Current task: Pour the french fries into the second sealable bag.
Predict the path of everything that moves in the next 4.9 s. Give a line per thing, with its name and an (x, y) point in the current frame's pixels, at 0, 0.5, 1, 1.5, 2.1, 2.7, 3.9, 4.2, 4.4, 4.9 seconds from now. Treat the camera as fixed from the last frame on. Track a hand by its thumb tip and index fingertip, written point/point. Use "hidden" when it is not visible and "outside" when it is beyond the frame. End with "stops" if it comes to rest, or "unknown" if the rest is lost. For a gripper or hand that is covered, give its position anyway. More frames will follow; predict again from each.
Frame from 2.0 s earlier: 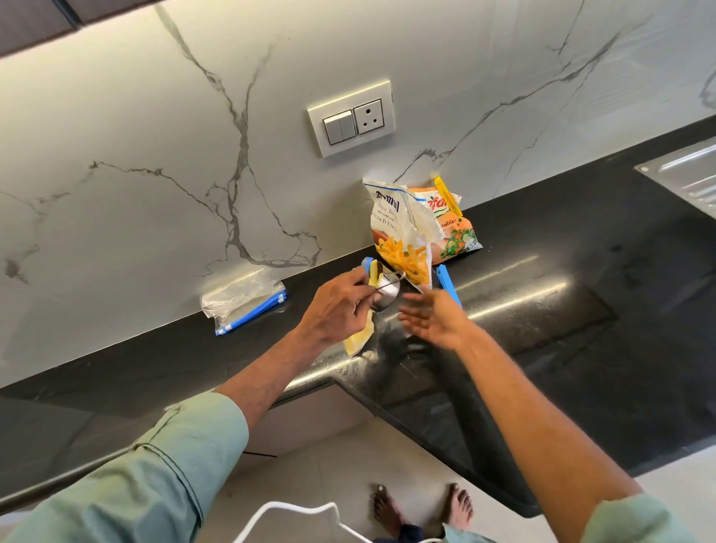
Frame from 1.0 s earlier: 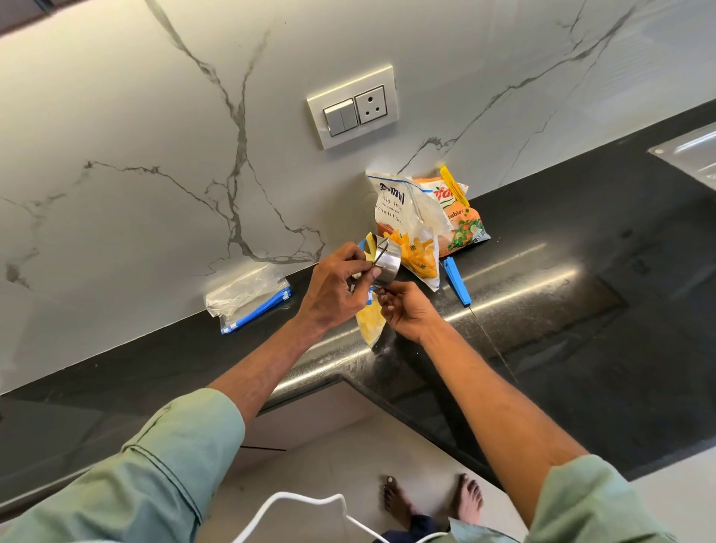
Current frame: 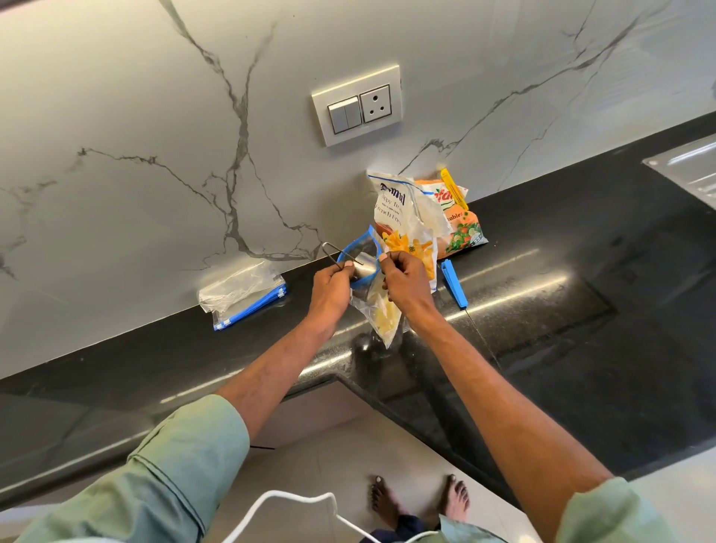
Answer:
steel measuring cup: (364, 266) (353, 270) (362, 268) (382, 278) (394, 264) (403, 261) (415, 252) (402, 247) (376, 253) (413, 235)
clear zip bag with fries: (379, 308) (379, 311) (385, 314) (397, 311) (400, 310) (407, 310) (413, 308) (416, 299) stops
left hand: (348, 265)/(362, 273) (342, 272)/(351, 268) (351, 280)/(356, 281) (370, 283)/(382, 283) (356, 283)/(371, 278) (365, 276)/(377, 273) (368, 273)/(379, 267) (351, 271)/(360, 266) (332, 266)/(345, 261) (367, 248)/(375, 265)
right hand: (385, 255)/(379, 265) (380, 257)/(383, 261) (384, 259)/(388, 261) (402, 254)/(403, 258) (419, 255)/(418, 264) (422, 255)/(418, 266) (432, 256)/(436, 258) (444, 254)/(446, 258) (442, 253)/(445, 257) (437, 253)/(440, 258)

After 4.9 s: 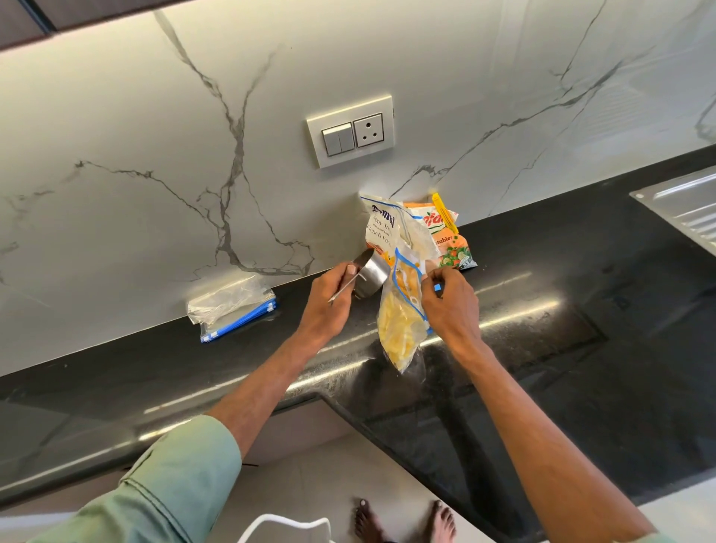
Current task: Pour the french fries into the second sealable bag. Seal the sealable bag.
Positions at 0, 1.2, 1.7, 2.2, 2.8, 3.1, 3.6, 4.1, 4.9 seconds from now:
steel measuring cup: (370, 273) (338, 316) (347, 345) stops
clear zip bag with fries: (402, 319) (399, 316) (392, 316) (392, 318) (391, 317) (393, 315) (397, 333) (399, 303) (381, 319)
single french fry: hidden (332, 301) (332, 301) (340, 299) (356, 319) (358, 254) (415, 267) hidden hidden
left hand: (353, 269)/(360, 286) (353, 346)/(354, 338) (327, 324)/(327, 297) (339, 300)/(332, 293) (363, 319)/(358, 315) (359, 262)/(355, 262) (416, 278)/(409, 274) (423, 322)/(397, 314) (385, 288)/(361, 271)
right hand: (423, 276)/(425, 281) (418, 281)/(421, 285) (404, 280)/(409, 281) (408, 282)/(411, 286) (407, 281)/(412, 282) (407, 281)/(412, 284) (421, 281)/(421, 285) (420, 274)/(421, 280) (380, 287)/(371, 279)

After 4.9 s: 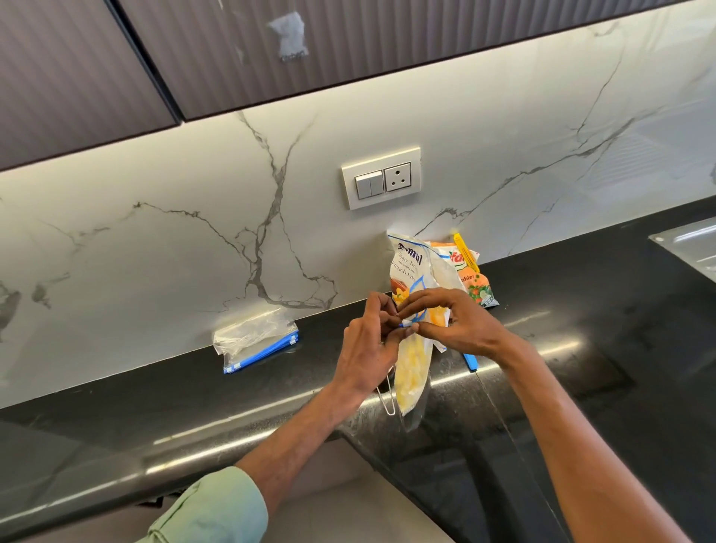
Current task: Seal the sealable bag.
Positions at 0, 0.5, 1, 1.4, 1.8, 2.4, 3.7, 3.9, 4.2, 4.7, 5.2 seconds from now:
clear zip bag with fries: (412, 358) (412, 338) (410, 336) (391, 313) (368, 307) (434, 323) (402, 355) (363, 356) (311, 357) (277, 356) (297, 352)
left hand: (415, 328)/(392, 310) (405, 294)/(398, 283) (381, 264)/(384, 257) (347, 244)/(356, 250) (307, 237)/(318, 245) (415, 304)/(404, 267) (403, 286)/(394, 282) (369, 291)/(361, 289) (309, 296)/(301, 299) (276, 311)/(267, 310) (296, 356)/(286, 317)
right hand: (410, 327)/(401, 318) (410, 292)/(407, 287) (389, 270)/(393, 271) (406, 273)/(408, 272) (436, 272)/(437, 274) (423, 274)/(427, 268) (419, 289)/(412, 302) (385, 291)/(380, 306) (324, 296)/(322, 303) (290, 311)/(292, 315) (310, 309)/(314, 312)

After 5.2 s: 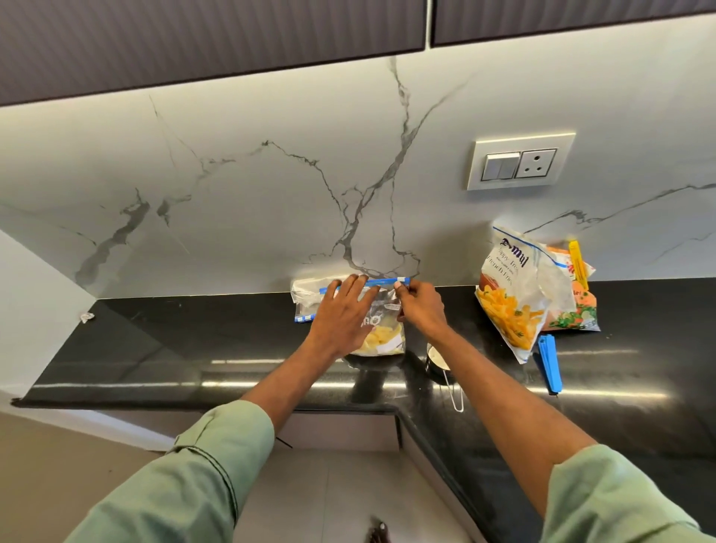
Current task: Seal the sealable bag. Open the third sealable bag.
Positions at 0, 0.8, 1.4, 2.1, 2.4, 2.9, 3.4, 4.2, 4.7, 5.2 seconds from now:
clear zip bag with fries: (378, 322) (389, 317) (407, 291) (395, 290) (401, 287) stops
large empty clear zip bag: (309, 298) (309, 298) (309, 298) (309, 298) (309, 298) (309, 298) (340, 288) (331, 257) (356, 269) (437, 320)
small empty clear zip bag: hidden hidden hidden hidden hidden hidden hidden (325, 317) (339, 327) (339, 327)
left hand: (374, 326)/(373, 285) (391, 299)/(385, 303) (391, 302)/(387, 260) (376, 305)/(371, 262) (340, 298)/(322, 265) (340, 319)/(332, 276) (309, 281)/(314, 279) (313, 252)/(316, 250) (366, 249)/(338, 238) (398, 272)/(397, 273)
right hand: (397, 283)/(398, 287) (394, 309)/(396, 283) (427, 284)/(434, 262) (417, 299)/(427, 258) (413, 293)/(432, 250) (403, 315)/(417, 268) (410, 330)/(416, 283) (343, 368)/(351, 315) (360, 310)/(389, 269) (459, 326)/(451, 322)

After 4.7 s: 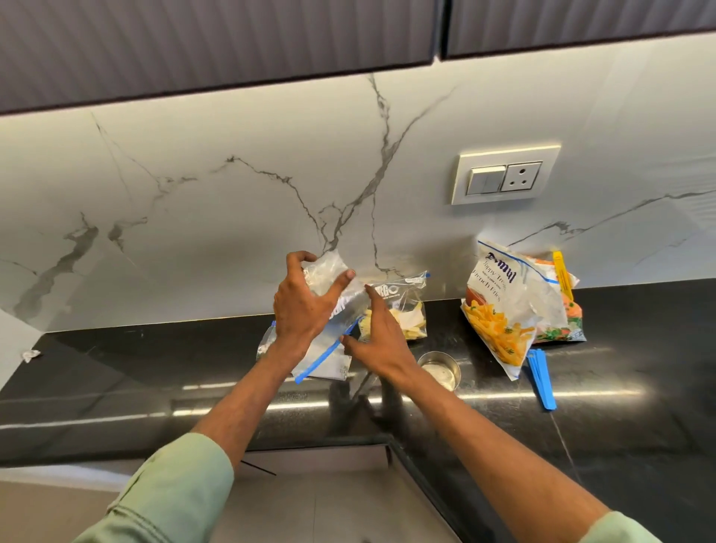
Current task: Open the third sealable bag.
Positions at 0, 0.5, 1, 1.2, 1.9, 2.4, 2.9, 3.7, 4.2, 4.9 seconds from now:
large empty clear zip bag: (339, 307) (477, 399) (585, 463) (577, 455) (542, 411) (599, 496) (623, 484) (585, 476) (548, 458) (519, 362)
left hand: (346, 273)/(315, 261) (382, 296)/(381, 296) (481, 315)/(481, 303) (477, 315)/(481, 308) (398, 274)/(403, 279) (519, 338)/(526, 349) (514, 361)/(517, 362) (488, 370)/(487, 354) (468, 305)/(462, 308) (455, 299)/(433, 311)
right hand: (343, 337)/(371, 289) (450, 352)/(441, 348) (483, 331)/(480, 327) (487, 326)/(485, 323) (521, 321)/(522, 324) (533, 316)/(531, 312) (547, 321)/(547, 304) (476, 317)/(473, 314) (478, 321)/(469, 320) (505, 339)/(503, 330)

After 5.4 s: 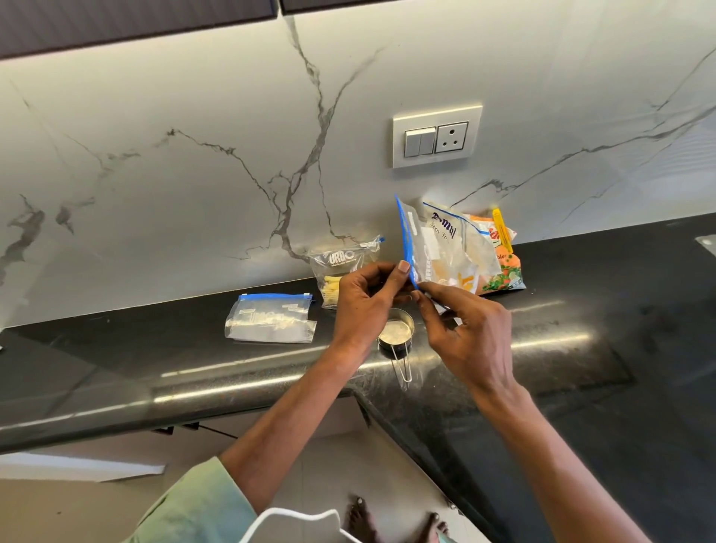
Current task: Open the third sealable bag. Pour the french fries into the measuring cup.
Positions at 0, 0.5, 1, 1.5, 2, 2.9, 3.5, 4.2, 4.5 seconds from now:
large empty clear zip bag: (433, 250) (378, 261) (253, 281) (273, 312) (267, 315) stops
white Amul french fries packet: (462, 247) (462, 247) (462, 247) (462, 247) (462, 247) (459, 260) (470, 268) (437, 290) (425, 287)
left hand: (402, 269)/(409, 270) (359, 281)/(366, 286) (215, 294)/(223, 303) (251, 314)/(233, 303) (431, 324)/(414, 305) (441, 233)/(436, 245) (437, 242)/(446, 251) (388, 294)/(390, 290) (383, 304)/(384, 292)
right hand: (423, 300)/(424, 283) (398, 309)/(398, 299) (374, 313)/(384, 293) (379, 328)/(401, 292) (498, 247)/(515, 246) (465, 256)/(479, 250) (476, 314)/(456, 299) (448, 326)/(461, 299) (442, 323)/(452, 293)

